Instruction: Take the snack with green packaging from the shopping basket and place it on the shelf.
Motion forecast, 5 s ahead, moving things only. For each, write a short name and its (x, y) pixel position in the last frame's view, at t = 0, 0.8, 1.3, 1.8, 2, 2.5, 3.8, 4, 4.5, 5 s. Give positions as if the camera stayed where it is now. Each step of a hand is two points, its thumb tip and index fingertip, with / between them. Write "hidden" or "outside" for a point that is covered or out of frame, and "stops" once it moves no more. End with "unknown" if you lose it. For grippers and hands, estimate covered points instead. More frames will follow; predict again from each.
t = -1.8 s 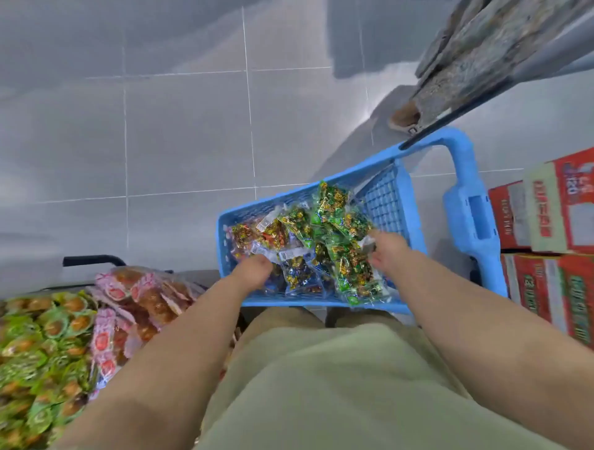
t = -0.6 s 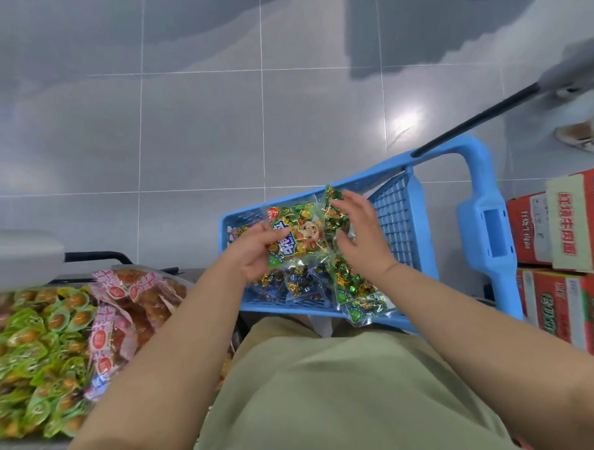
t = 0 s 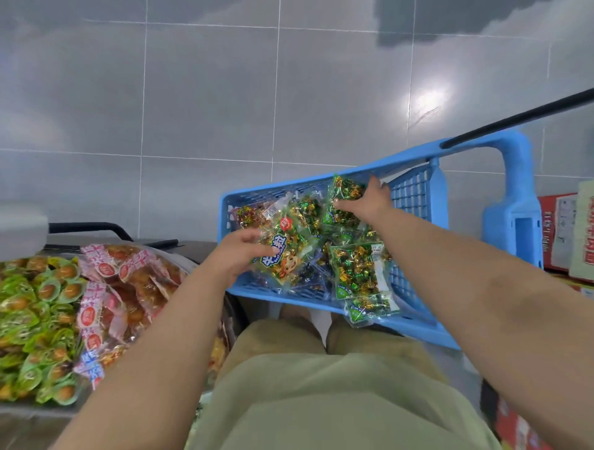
green beef snack packet: (284, 249) (291, 223) (283, 218) (275, 244) (275, 245) (258, 277) outside outside outside outside
green beef snack packet: (346, 199) (332, 186) (261, 223) (238, 238) (237, 240) (222, 269) outside outside outside outside
green beef snack packet: (357, 269) (357, 269) (357, 269) (347, 256) (352, 254) (320, 296) outside outside outside outside
left hand: (279, 250)/(268, 232) (273, 201)/(276, 206) (275, 210)/(268, 206) (254, 234)/(253, 231) (254, 237)/(250, 236) (240, 268)/(234, 268) outside outside outside outside
right hand: (333, 203)/(371, 176) (331, 195)/(336, 174) (272, 261)/(274, 228) (340, 248)/(377, 219) (345, 241)/(382, 213) (318, 267)/(333, 235) outside outside outside outside

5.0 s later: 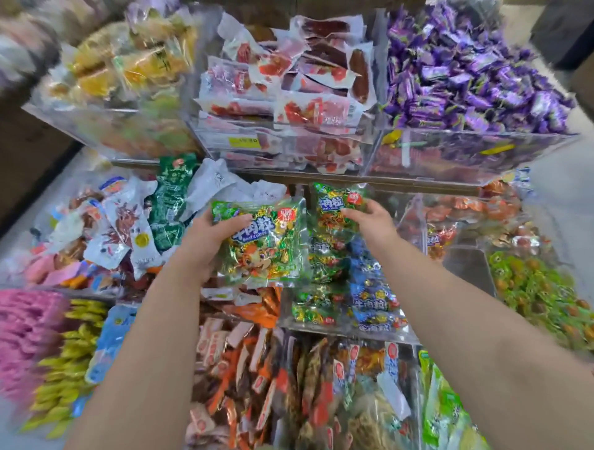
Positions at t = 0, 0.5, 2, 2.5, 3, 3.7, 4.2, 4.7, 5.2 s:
green beef snack packet: (261, 243) (274, 229) (327, 225) (327, 215) (328, 205) stops
green beef snack packet: (226, 213) (240, 198) (265, 221) (335, 221) (333, 226) (328, 225) (328, 232) (323, 213) (327, 223)
green beef snack packet: (337, 210) (330, 203) (329, 194) stops
left hand: (255, 222)/(242, 208) (262, 205)/(257, 196) (258, 195)/(253, 199) (310, 191)/(312, 206) (290, 243)/(290, 205) (294, 240)/(287, 234) (291, 244)/(285, 241) (291, 246)/(285, 241) (289, 249)/(285, 244)
right hand: (340, 209)/(350, 200) (325, 203)/(344, 204) (331, 217)/(361, 209) (340, 231)/(350, 223) (335, 235)/(350, 226) (311, 236)/(365, 209) (313, 241)/(372, 209) (312, 222)/(348, 187) (316, 234)/(370, 197)

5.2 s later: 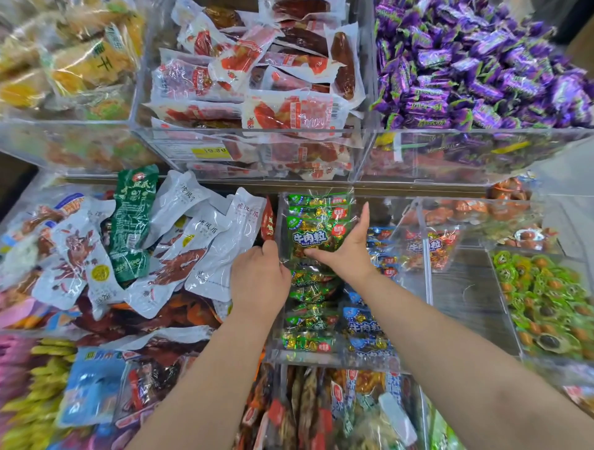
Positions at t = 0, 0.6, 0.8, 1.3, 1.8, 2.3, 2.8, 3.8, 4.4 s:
left hand: (273, 270)/(268, 265) (279, 270)/(273, 250) (274, 290)/(265, 281) (356, 407)/(357, 384) outside outside outside outside outside
right hand: (304, 249)/(363, 203) (335, 249)/(377, 217) (371, 267)/(372, 255) outside outside outside outside outside outside

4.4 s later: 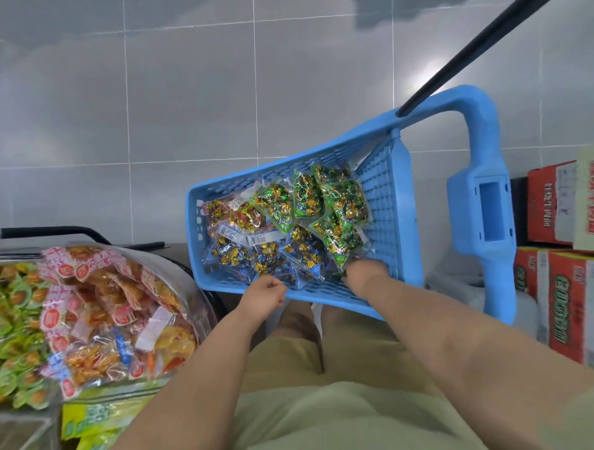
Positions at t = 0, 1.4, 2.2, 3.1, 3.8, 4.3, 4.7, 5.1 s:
green beef snack packet: (353, 264) (270, 242) (260, 253) (236, 268) hidden hidden hidden hidden
green beef snack packet: (336, 237) (338, 242) (269, 231) (239, 243) outside outside outside outside
green beef snack packet: (346, 199) (346, 199) (343, 205) (324, 220) (96, 427) outside outside outside
left hand: (282, 285)/(281, 292) (269, 246)/(249, 240) (267, 235)/(240, 240) (234, 249)/(220, 245) outside outside outside outside
right hand: (350, 275)/(351, 268) (358, 255)/(353, 257) (352, 189)/(354, 181) (309, 226)/(346, 206) (104, 437)/(108, 369) outside outside outside

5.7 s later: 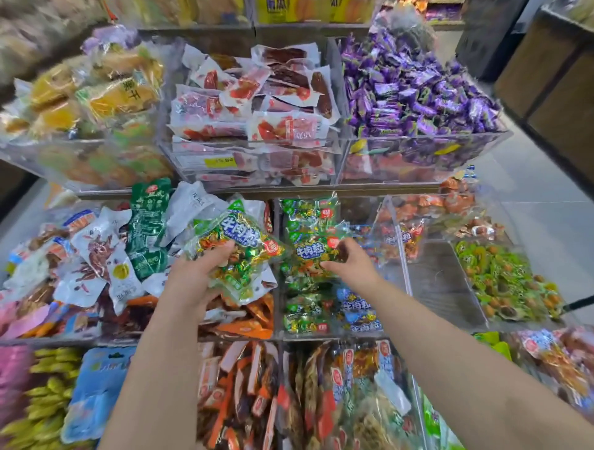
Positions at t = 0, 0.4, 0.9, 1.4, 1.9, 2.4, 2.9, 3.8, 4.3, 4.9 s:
green beef snack packet: (232, 274) (237, 263) (246, 260) (256, 256) (254, 259) (269, 264) (328, 278) (322, 270) (305, 283) (305, 277)
green beef snack packet: (236, 243) (251, 243) (272, 245) (333, 236) (311, 277) (309, 264) hidden hidden (307, 257) (307, 257)
left hand: (234, 244)/(223, 240) (248, 244)/(235, 244) (270, 243)/(228, 238) (262, 250)/(236, 248) (248, 252)/(236, 252) (268, 270)/(261, 258) (301, 293)/(321, 259) (284, 247)/(273, 247) (283, 276)/(269, 260) (282, 274)/(266, 247)
right hand: (319, 264)/(332, 249) (299, 265)/(343, 219) (343, 235)/(356, 222) (347, 250)/(360, 228) (306, 297)/(329, 237) (303, 287)/(327, 229) (347, 255)/(328, 264) (336, 271)/(337, 244) (309, 295)/(320, 248) (296, 292)/(346, 233)

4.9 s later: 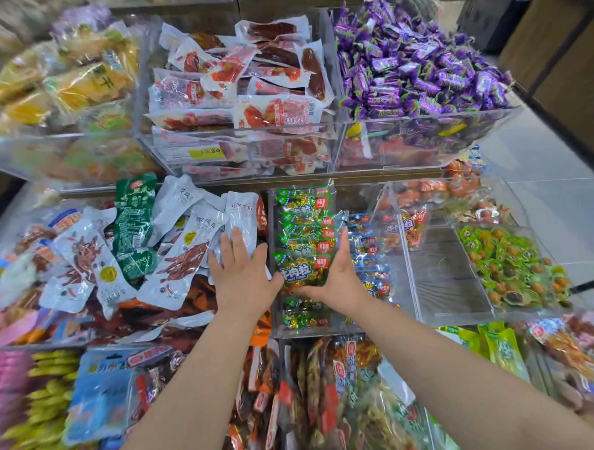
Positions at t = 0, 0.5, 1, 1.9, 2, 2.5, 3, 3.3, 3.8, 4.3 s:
green beef snack packet: (303, 272) (299, 268) (306, 284) hidden hidden hidden hidden hidden hidden hidden
left hand: (279, 269)/(261, 242) (278, 270)/(261, 248) (274, 252)/(266, 246) outside outside outside outside outside outside outside
right hand: (294, 288)/(344, 225) (291, 280)/(325, 218) (336, 268)/(352, 244) outside outside outside outside outside outside outside

